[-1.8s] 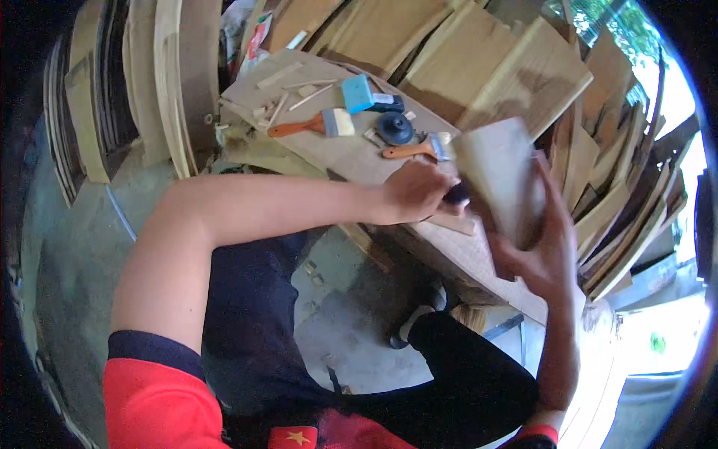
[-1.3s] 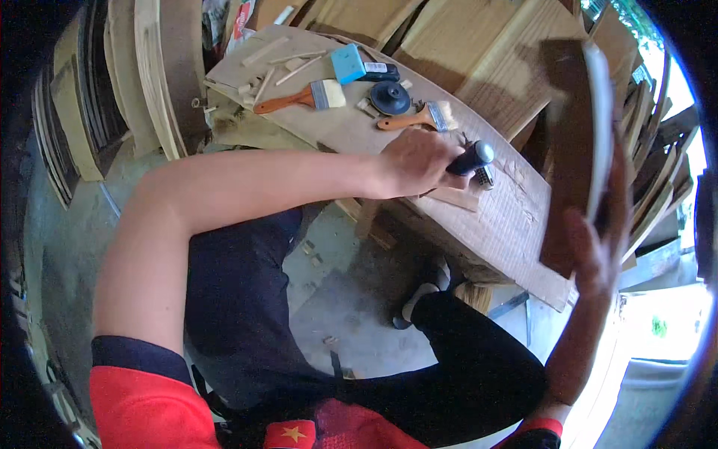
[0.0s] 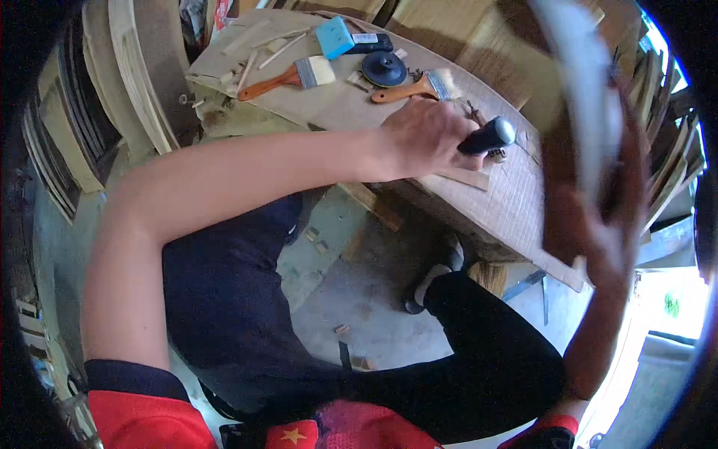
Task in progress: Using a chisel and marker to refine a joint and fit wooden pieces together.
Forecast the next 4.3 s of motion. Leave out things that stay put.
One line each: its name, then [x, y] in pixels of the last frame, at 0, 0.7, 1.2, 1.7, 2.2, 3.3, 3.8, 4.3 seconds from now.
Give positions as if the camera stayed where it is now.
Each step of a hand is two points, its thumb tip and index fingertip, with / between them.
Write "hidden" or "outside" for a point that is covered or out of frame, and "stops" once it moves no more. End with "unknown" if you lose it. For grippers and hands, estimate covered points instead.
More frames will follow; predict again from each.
thick rectangular wooden block: [581, 129] [534, 128] [580, 149] [566, 221] [572, 223] stops
blue-handled chisel: [482, 139] [467, 146] [398, 90] [415, 137] stops
short thin wooden strip: [462, 176] [462, 176] [462, 176] [462, 176] [543, 222] [549, 193] [504, 199] hidden
short thin wooden strip: hidden hidden hidden hidden hidden hidden [408, 197] [389, 155]
left hand: [478, 165]/[465, 139] [477, 162]/[462, 137] [431, 97]/[407, 92] [416, 146]/[434, 131] [394, 142]/[423, 135] [399, 252]/[401, 236] [384, 203]/[394, 185] [398, 163]/[392, 159]
right hand: [547, 183]/[600, 85] [531, 201]/[585, 88] [573, 165]/[599, 145] [559, 221]/[587, 215] [545, 231]/[542, 214] [521, 180]/[520, 173] [496, 189]/[498, 182] [467, 160]/[470, 136]

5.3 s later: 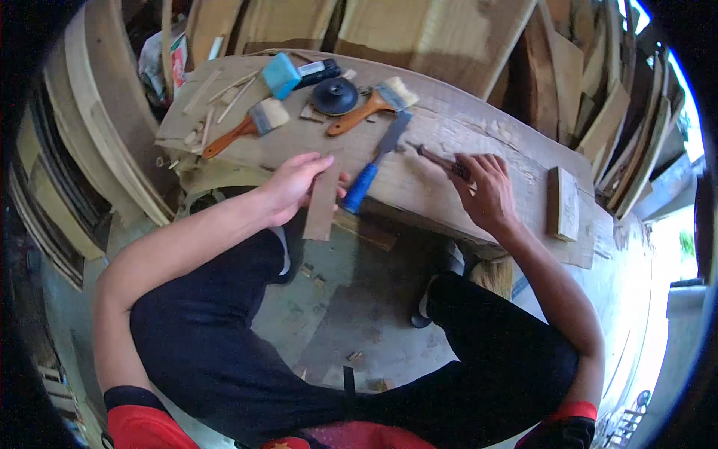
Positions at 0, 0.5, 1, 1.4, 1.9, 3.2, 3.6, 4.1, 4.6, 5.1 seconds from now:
red and black marker: [445, 164] [504, 155] [498, 161] [497, 165] [486, 168] [478, 164] [478, 164] [500, 183] [476, 138] [478, 169]
short thin wooden strip: hidden [486, 189] [486, 189] [486, 189] [478, 202] [462, 183] [508, 182] [503, 179] [497, 177] [497, 177]
short thin wooden strip: [322, 202] [386, 153] [358, 132] [308, 136] [385, 154] [423, 171] stops
long wooden slat: [361, 230] [361, 230] [361, 230] [361, 230] [361, 230] [345, 235] [359, 263] [349, 230] [327, 174] [375, 201]
left hand: [331, 157]/[337, 163] [366, 152]/[365, 99] [340, 121]/[355, 104] [294, 110]/[294, 110] [358, 151]/[342, 147] [345, 225]/[350, 219] [376, 280]/[395, 272] [383, 246]/[376, 239] [373, 159]/[358, 166] [329, 170]/[320, 176]
right hand: [457, 176]/[460, 154] [503, 167]/[514, 148] [482, 210]/[491, 178] [491, 204]/[497, 184] [479, 212]/[489, 192] [469, 192]/[474, 177] [504, 192]/[516, 180] [492, 192]/[481, 171] [468, 138]/[473, 118] [487, 187]/[476, 187]

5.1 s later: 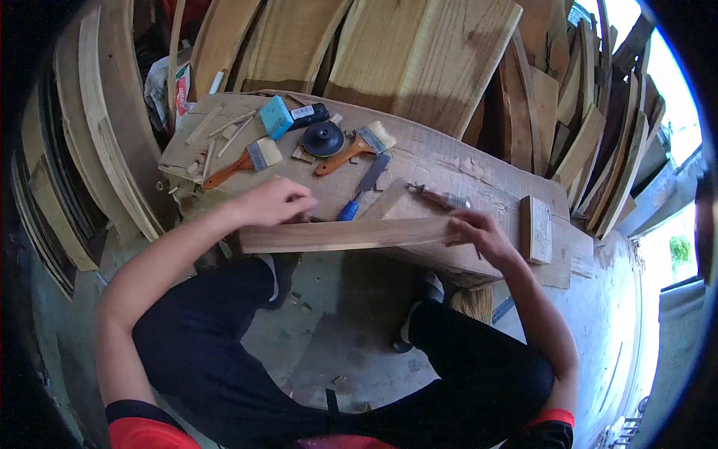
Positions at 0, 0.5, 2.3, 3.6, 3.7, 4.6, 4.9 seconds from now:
red and black marker: [443, 199] [443, 199] [443, 199] [443, 199] [443, 199] [376, 353] [368, 336]
long wooden slat: [353, 235] [370, 199] [342, 136] [447, 216] [450, 216] [434, 222] [429, 234]
left hand: [313, 206]/[305, 212] [289, 219]/[276, 182] [229, 147]/[237, 146] [349, 210]/[329, 199] [351, 225]/[330, 207] [358, 370]/[387, 354] [352, 335]/[367, 328]
right hand: [452, 218]/[444, 219] [469, 215]/[463, 217] [420, 215]/[434, 209] [473, 242]/[472, 215] [475, 245]/[475, 216] [447, 249]/[457, 226] [446, 252]/[446, 223]

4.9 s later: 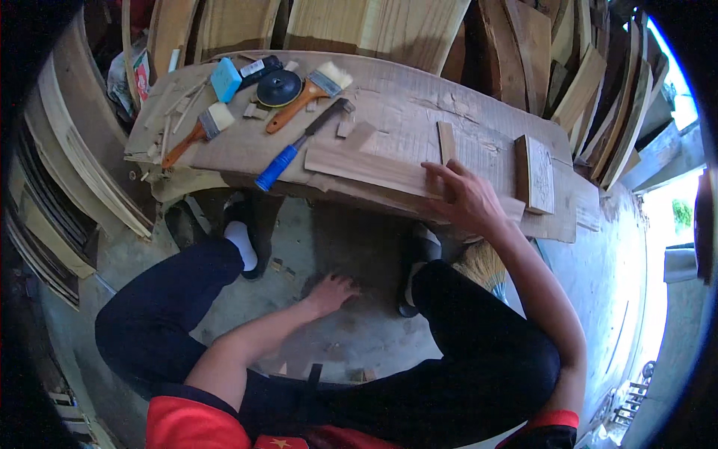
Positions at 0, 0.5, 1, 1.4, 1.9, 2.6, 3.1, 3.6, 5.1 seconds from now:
blue-handled chisel: [300, 144] [300, 144] [300, 144] [313, 129] [250, 122] [232, 122] stops
red and black marker: [354, 299] [327, 260] [293, 206] stops
short thin wooden strip: [447, 146] [447, 146] [447, 146] [447, 146] [447, 146] [447, 146] [495, 162] [440, 160] [384, 210]
short thin wooden strip: [357, 140] [357, 140] [357, 140] [357, 140] [293, 113] [280, 97] stops
long wooden slat: [413, 180] [412, 172] [411, 170] [425, 168] [403, 172] [346, 158] [345, 146] [284, 116] [255, 177]
orange-handled paintbrush: [311, 93] [311, 93] [311, 93] [311, 93] [295, 79] [280, 62] stops
black round sanding disc: [278, 88] [278, 88] [278, 88] [278, 88] [267, 73] [259, 59] stops
black case with white label: [259, 70] [259, 70] [259, 70] [259, 70] [250, 59] [241, 50] stops
left hand: [344, 296]/[360, 287] [309, 242]/[310, 228] [384, 217]/[381, 171] [338, 178]/[327, 148] [268, 133]/[260, 126] [345, 182]/[344, 143] [400, 154]/[393, 135] [304, 112]/[334, 77] [314, 138]/[333, 104]
right hand: [431, 201]/[430, 166] [429, 193]/[430, 158] [440, 195]/[445, 162] [446, 191]/[449, 157] [436, 194]/[437, 161] [455, 132]/[470, 137] [488, 156]/[493, 152] [418, 118]/[392, 95] [368, 132]/[336, 140]

